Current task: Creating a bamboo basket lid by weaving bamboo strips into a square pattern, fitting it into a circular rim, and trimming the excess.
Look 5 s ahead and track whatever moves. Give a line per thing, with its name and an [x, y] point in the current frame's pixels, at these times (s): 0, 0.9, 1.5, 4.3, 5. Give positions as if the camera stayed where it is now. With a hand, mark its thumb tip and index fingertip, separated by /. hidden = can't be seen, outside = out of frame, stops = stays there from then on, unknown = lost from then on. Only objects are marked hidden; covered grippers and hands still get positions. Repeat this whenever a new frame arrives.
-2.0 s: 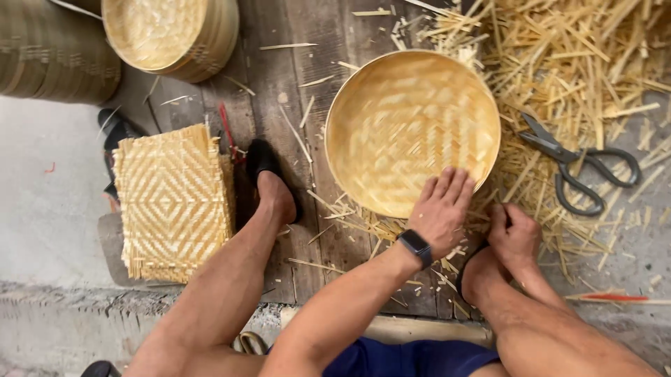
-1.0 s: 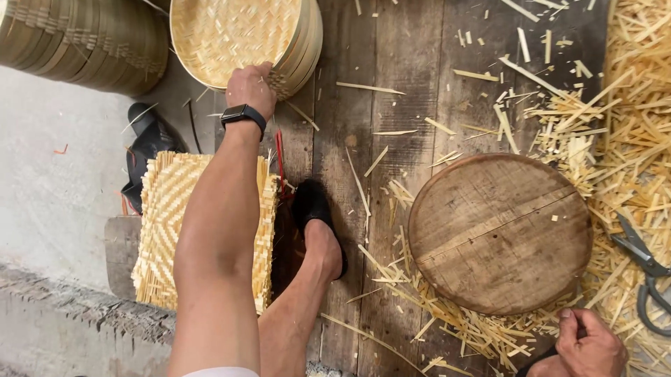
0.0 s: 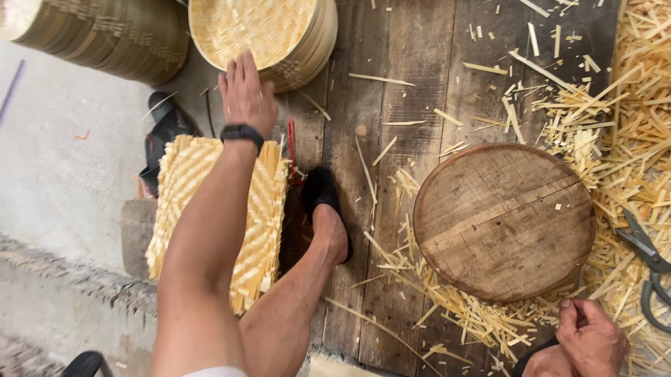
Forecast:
diamond-pattern woven bamboo mat: [199, 209] [225, 224] [469, 187] [509, 221] [509, 221]
left hand: [272, 93]/[244, 55] [213, 218]/[211, 217] [413, 281]/[439, 264] [568, 213]/[591, 192] [421, 183]/[435, 204]
right hand: [564, 304]/[568, 308] [547, 316]/[550, 319] [628, 298]/[584, 284] unknown

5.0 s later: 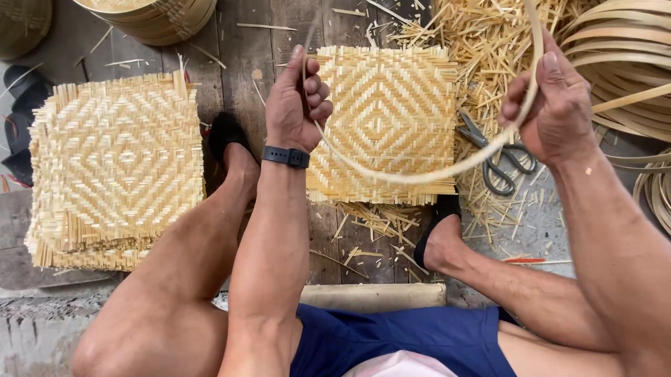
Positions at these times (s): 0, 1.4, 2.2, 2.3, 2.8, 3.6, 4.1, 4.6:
diamond-pattern woven bamboo mat: [380, 125] [380, 125] [380, 125] [380, 125] [400, 100] [388, 116] [383, 125] [377, 127]
bamboo rim hoop: [421, 73] [389, 115] [386, 118] [384, 121] [406, 101] [391, 116] [387, 125] [381, 127]
left hand: [294, 48]/[311, 67] [319, 112]/[311, 109] [316, 118]/[311, 117] [315, 123]/[310, 123] [378, 44]/[368, 47] [398, 32]/[388, 51] [393, 43]/[378, 68] [390, 37]/[376, 67]
right hand: [534, 65]/[514, 48] [453, 119]/[457, 113] [452, 119]/[457, 113] [449, 119]/[454, 116] [355, 168]/[365, 131] [407, 54]/[401, 59] [427, 70]/[435, 102] [431, 75]/[426, 98]

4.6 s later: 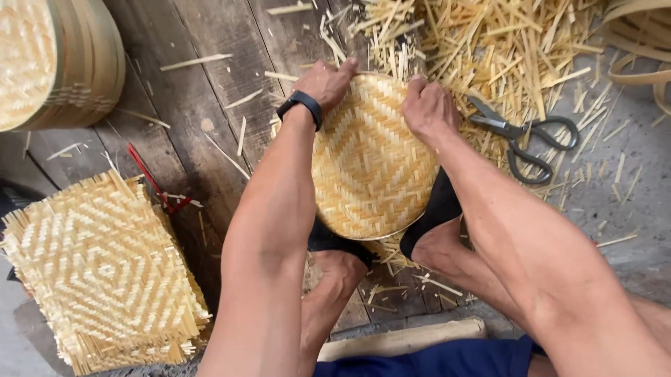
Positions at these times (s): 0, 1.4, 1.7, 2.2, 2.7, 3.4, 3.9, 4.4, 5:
diamond-pattern woven bamboo mat: [367, 153] [350, 152] [356, 157] [394, 171] [385, 172] [385, 166] [384, 169] [378, 163] [378, 161]
bamboo rim hoop: [370, 156] [352, 159] [358, 161] [391, 175] [383, 172] [384, 168] [385, 169] [382, 161] [385, 162]
round wooden mold: hidden hidden hidden [390, 174] [383, 171] [384, 168] [385, 169] [382, 161] [384, 162]
large metal scissors: [515, 134] [515, 134] [515, 134] [515, 134] [508, 139] [469, 130] [470, 119] [483, 118] [471, 112]
left hand: [354, 52]/[349, 85] [265, 158]/[270, 172] [269, 157]/[275, 161] [266, 170]/[302, 163] [429, 137]/[351, 137] [427, 200]/[416, 137] [413, 207]/[419, 145] [397, 215]/[416, 156] [428, 191]/[394, 146]
right hand: [418, 77]/[417, 108] [460, 169]/[462, 163] [423, 169]/[437, 175] [481, 148]/[470, 148] [512, 173]/[536, 140] [474, 152]/[499, 139] [483, 128]/[505, 129] [496, 127]/[512, 127] [476, 122]/[503, 115]

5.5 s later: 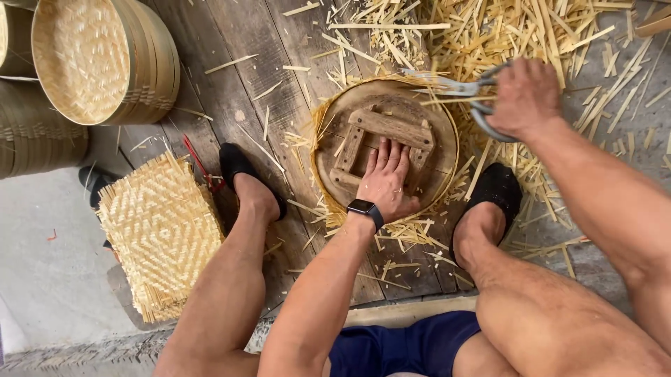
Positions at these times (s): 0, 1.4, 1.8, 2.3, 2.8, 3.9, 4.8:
bamboo rim hoop: [386, 150] [386, 152] [385, 149] [389, 157] [387, 157] [390, 163] [384, 168]
round wooden mold: [386, 150] [386, 152] [384, 150] [388, 157] [386, 157] [389, 163] [384, 168]
large metal scissors: [470, 90] [482, 101] [488, 101] [479, 98] [462, 94] [453, 100] [440, 103]
left hand: [416, 200]/[402, 144] [425, 179]/[394, 137] [405, 199]/[401, 146] [387, 213]/[406, 163] [443, 171]/[387, 138] [403, 215]/[407, 157] [439, 175]/[384, 131]
right hand: [479, 102]/[511, 89] [493, 112]/[523, 97] [502, 110]/[534, 111] [490, 113]/[524, 97] [486, 102]/[515, 86] [481, 106]/[505, 98] [477, 110]/[488, 92]

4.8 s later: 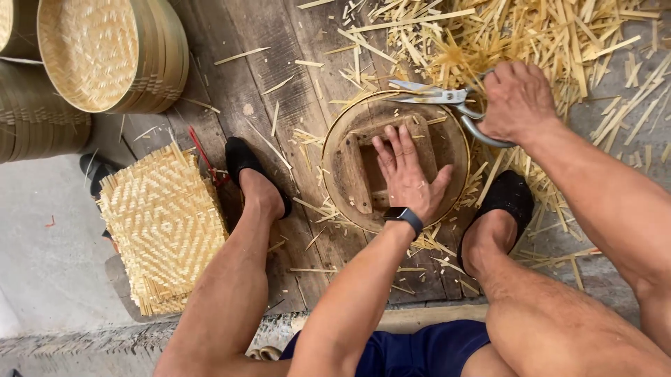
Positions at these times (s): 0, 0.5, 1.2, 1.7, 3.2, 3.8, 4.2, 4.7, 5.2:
diamond-pattern woven bamboo mat: hidden hidden hidden hidden hidden hidden hidden [317, 147] [316, 128]
bamboo rim hoop: [396, 162] [403, 161] [404, 169] [404, 170] [407, 171] [411, 141] [402, 137] [359, 137] [318, 127]
round wooden mold: [396, 162] [403, 161] [403, 168] [403, 171] [407, 172] [412, 141] [404, 137] [380, 128] [482, 146]
large metal scissors: [456, 97] [469, 99] [482, 91] [515, 66] [549, 75] stops
left hand: [453, 171]/[398, 124] [434, 199]/[426, 137] [408, 216]/[443, 167] [416, 216]/[436, 184] [346, 144]/[336, 141] [348, 178]/[346, 186] [386, 210]/[376, 213] [350, 195]/[328, 186] [263, 170]/[277, 166]
right hand: [494, 106]/[506, 88] [501, 112]/[514, 93] [491, 112]/[521, 99] [520, 94]/[559, 90] [472, 180]/[478, 174] [479, 158]/[484, 148] [471, 166]/[475, 165] [362, 175]/[379, 141] [480, 126]/[438, 125]

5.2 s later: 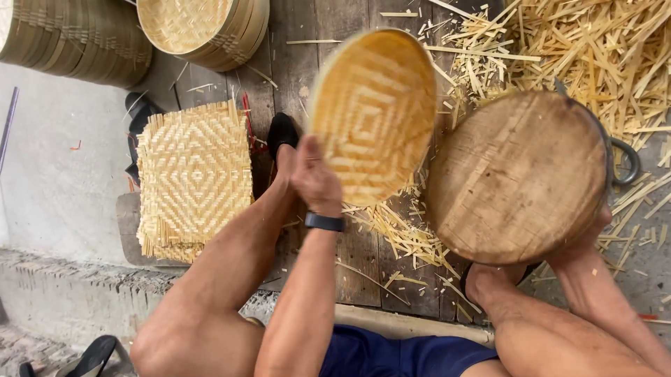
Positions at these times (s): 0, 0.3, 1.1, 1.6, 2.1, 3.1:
diamond-pattern woven bamboo mat: [370, 118] [377, 101] [400, 112] [171, 22] [181, 26] [182, 23]
bamboo rim hoop: [372, 117] [377, 100] [402, 111] [171, 22] [181, 26] [182, 23]
round wooden mold: [517, 176] [453, 154] [429, 154] stops
left hand: [312, 141]/[319, 144] [304, 147]/[316, 140] [344, 178]/[367, 171] [197, 55]/[205, 35] [206, 53]/[209, 34] [204, 51]/[213, 37]
right hand: [527, 154]/[482, 147] [515, 159]/[472, 151] [511, 195]/[496, 202] [518, 206]/[509, 214] [517, 209]/[509, 215] [514, 211]/[508, 216]

